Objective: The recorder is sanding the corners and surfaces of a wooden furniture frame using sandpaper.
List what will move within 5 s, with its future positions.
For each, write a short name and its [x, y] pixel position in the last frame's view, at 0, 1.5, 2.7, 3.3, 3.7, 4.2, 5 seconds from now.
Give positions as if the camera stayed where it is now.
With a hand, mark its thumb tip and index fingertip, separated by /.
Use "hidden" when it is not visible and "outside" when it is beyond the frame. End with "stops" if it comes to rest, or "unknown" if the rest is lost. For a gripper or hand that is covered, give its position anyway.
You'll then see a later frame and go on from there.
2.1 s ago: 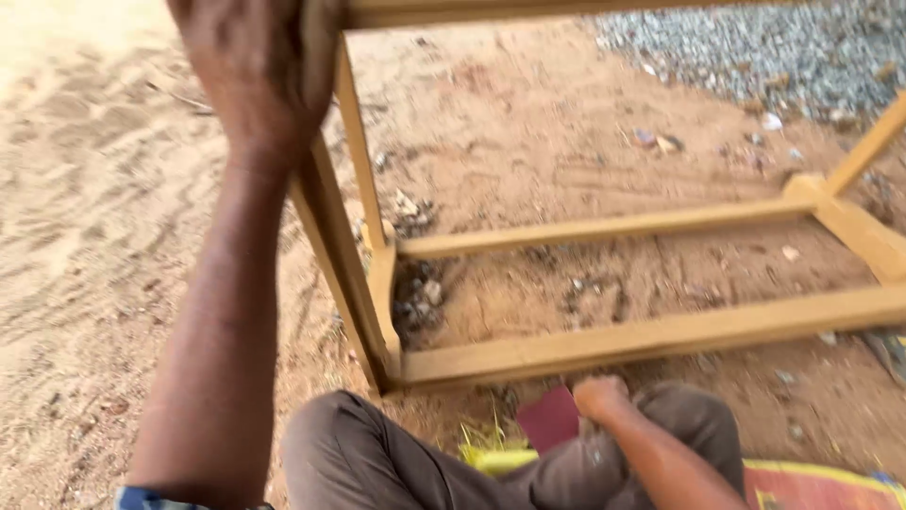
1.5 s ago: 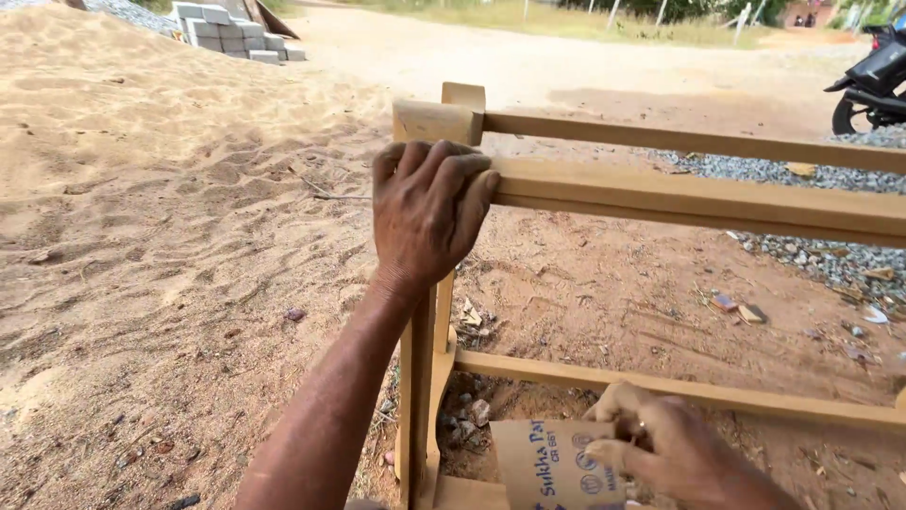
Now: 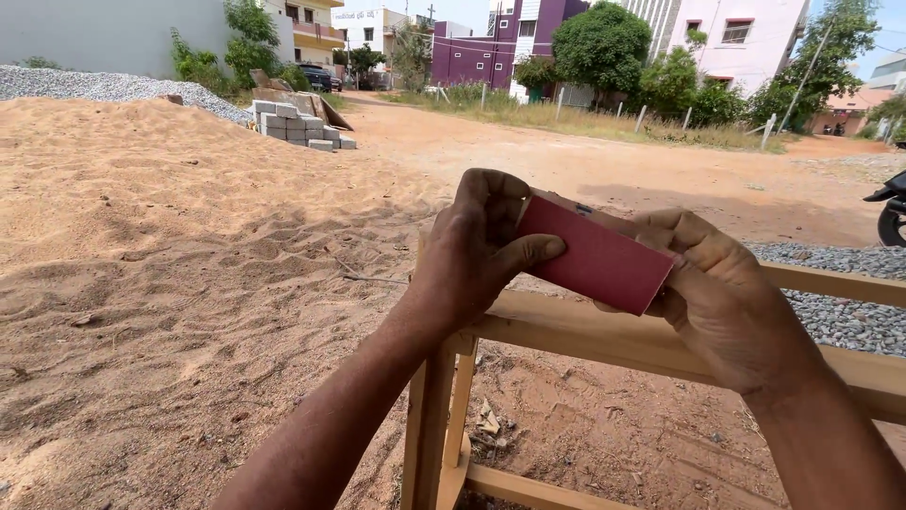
dark red sandpaper sheet: [595, 256] [590, 261] [652, 226] [580, 241] [553, 232] [486, 242] [491, 248]
left hand: [553, 241]/[516, 201] [564, 227]/[556, 233] [594, 245]/[571, 230] [525, 233]/[509, 226] [413, 249]/[404, 251] [491, 329]/[429, 281] [472, 329]/[432, 320]
right hand: [644, 251]/[623, 236] [610, 270]/[613, 209] [640, 277]/[650, 281] [579, 280]/[573, 245] [538, 243]/[533, 219] [487, 265]/[459, 220] [468, 270]/[490, 225]

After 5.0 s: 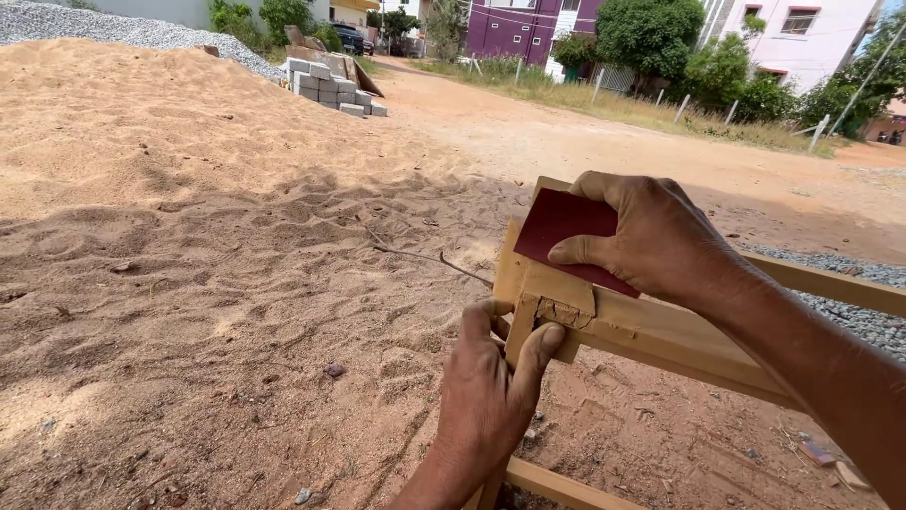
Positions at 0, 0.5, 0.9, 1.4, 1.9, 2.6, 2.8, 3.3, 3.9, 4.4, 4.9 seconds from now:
dark red sandpaper sheet: [578, 238] [588, 241] [608, 247] [533, 230] [553, 234] [538, 232] [576, 239] [529, 234] [596, 244] [526, 235] [554, 237]
left hand: [556, 325]/[504, 310] [552, 329]/[531, 338] [547, 328]/[531, 336] [544, 328]/[533, 341] [549, 328]/[537, 340] [547, 334]/[537, 341] [550, 335]/[539, 340] [552, 337]/[543, 343] [556, 334]/[541, 345] stops
right hand: [553, 259]/[576, 212] [551, 258]/[572, 218] [564, 263]/[589, 225] [529, 255]/[543, 217] [548, 260]/[564, 214] [542, 258]/[550, 216] [555, 263]/[563, 222] [534, 259]/[543, 224] [567, 262]/[577, 227] [535, 258]/[543, 220] [537, 259]/[542, 214]

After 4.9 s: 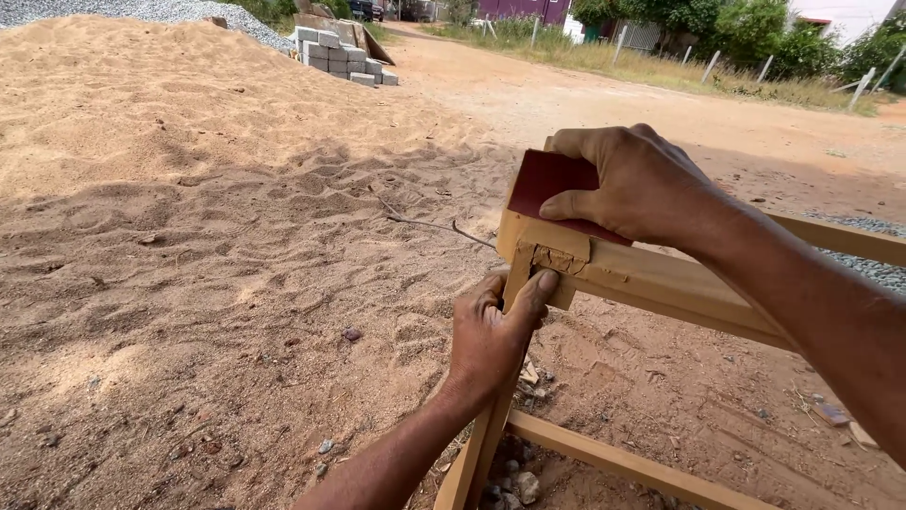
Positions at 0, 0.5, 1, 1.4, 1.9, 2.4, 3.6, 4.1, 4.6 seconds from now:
dark red sandpaper sheet: [561, 191] [604, 199] [529, 181] [508, 187] [646, 151] [516, 178] [533, 180] [609, 197] [559, 184]
right hand: [543, 213]/[549, 168] [570, 220]/[580, 179] [532, 213]/[539, 174] [514, 209]/[519, 165] [631, 181]/[650, 129] [531, 204]/[543, 162] [532, 206]/[543, 177] [578, 216]/[591, 183] [553, 207]/[565, 172]

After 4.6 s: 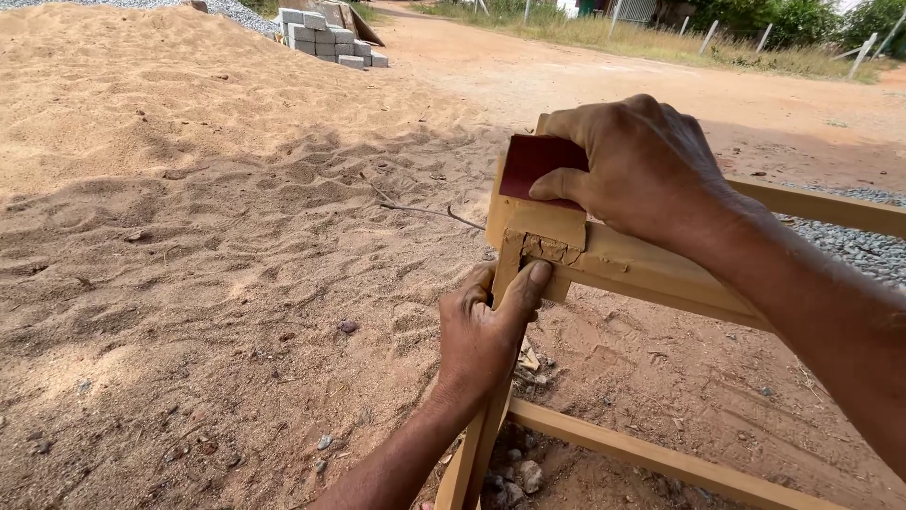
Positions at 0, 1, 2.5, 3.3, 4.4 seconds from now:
dark red sandpaper sheet: [546, 170] [571, 177] [525, 172] [542, 178] [519, 169]
right hand: [541, 195]/[553, 158] [553, 199]/[563, 160] [527, 194]/[543, 172] [539, 199]/[551, 167] [521, 194]/[532, 164]

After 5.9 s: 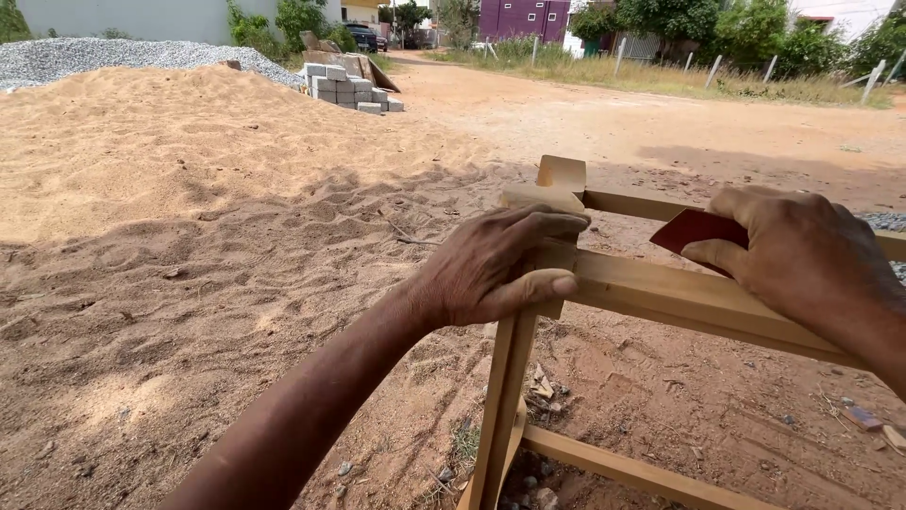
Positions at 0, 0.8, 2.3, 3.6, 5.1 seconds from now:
dark red sandpaper sheet: [699, 235] [706, 235] [691, 247] [638, 212] [559, 213]
left hand: [561, 272]/[563, 210] [576, 308]/[585, 249] [552, 259]/[555, 246] [549, 296]/[497, 271] [557, 297]/[498, 272]
right hand: [693, 261]/[724, 222] [698, 255]/[723, 217] [678, 272]/[705, 231] [628, 216]/[639, 193] [549, 227]/[550, 208]

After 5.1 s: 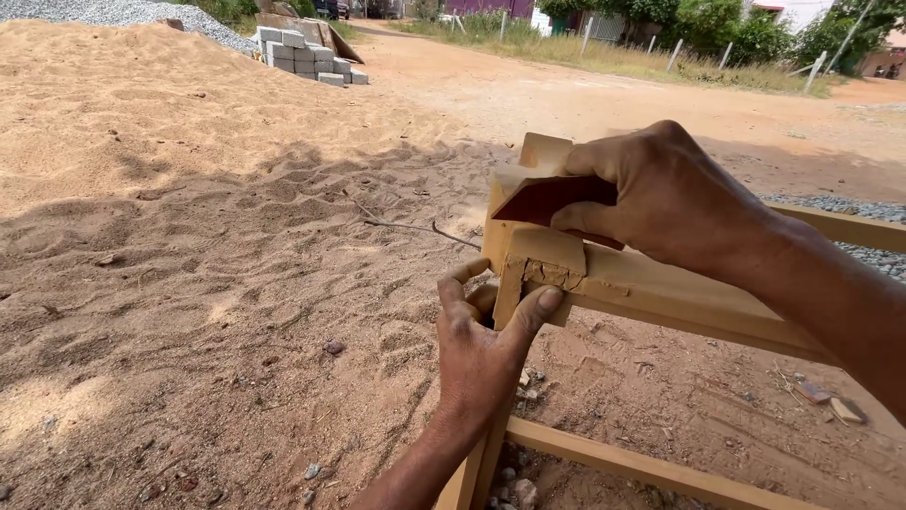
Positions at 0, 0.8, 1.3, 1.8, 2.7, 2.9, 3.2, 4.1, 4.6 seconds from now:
dark red sandpaper sheet: [555, 203] [548, 224] [555, 213] [678, 163] [572, 201] [577, 204] [509, 187] [499, 205] [502, 207]
left hand: [554, 299]/[482, 267] [552, 300]/[483, 272] [550, 298]/[484, 270] [546, 301]/[481, 273] [536, 218]/[520, 200] [539, 219]/[521, 203] [485, 202]/[473, 187] [475, 215]/[471, 207] [473, 213]/[471, 208]
right hand: [544, 218]/[544, 197] [531, 226]/[535, 220] [543, 220]/[544, 214] [663, 198]/[663, 158] [603, 238]/[603, 210] [599, 247]/[610, 215] [547, 231]/[561, 189] [542, 236]/[554, 215] [545, 237]/[563, 215]

